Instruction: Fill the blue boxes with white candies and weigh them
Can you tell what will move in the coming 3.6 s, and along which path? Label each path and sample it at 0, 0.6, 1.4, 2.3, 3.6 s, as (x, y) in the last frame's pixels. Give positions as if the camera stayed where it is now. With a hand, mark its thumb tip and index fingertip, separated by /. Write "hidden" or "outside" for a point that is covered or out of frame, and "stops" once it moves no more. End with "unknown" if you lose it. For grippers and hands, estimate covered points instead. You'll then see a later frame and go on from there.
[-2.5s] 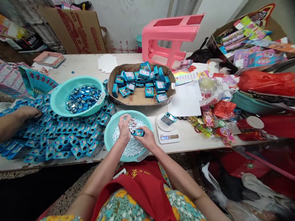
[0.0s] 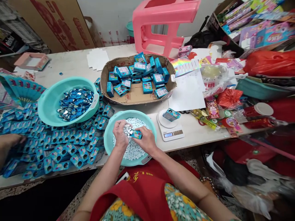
blue candy box: (136, 134) (137, 136) (138, 132) (141, 133) (158, 121)
left hand: (125, 122)/(125, 124) (127, 120)/(126, 121) (126, 115)/(129, 120) (125, 119)/(126, 122) (158, 125)/(156, 116)
right hand: (134, 138)/(134, 132) (135, 137)/(135, 131) (134, 137)/(136, 130) (137, 139)/(140, 130) (175, 119)/(182, 112)

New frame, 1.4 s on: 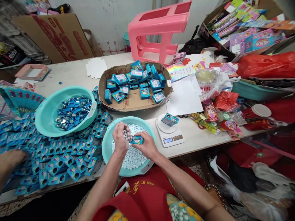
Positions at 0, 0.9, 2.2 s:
blue candy box: (136, 140) (139, 141) (156, 128)
left hand: (123, 123)/(126, 128) (123, 126)/(124, 130) (156, 131)/(153, 123)
right hand: (132, 145)/(133, 137) (135, 147)/(138, 137) (173, 125)/(179, 117)

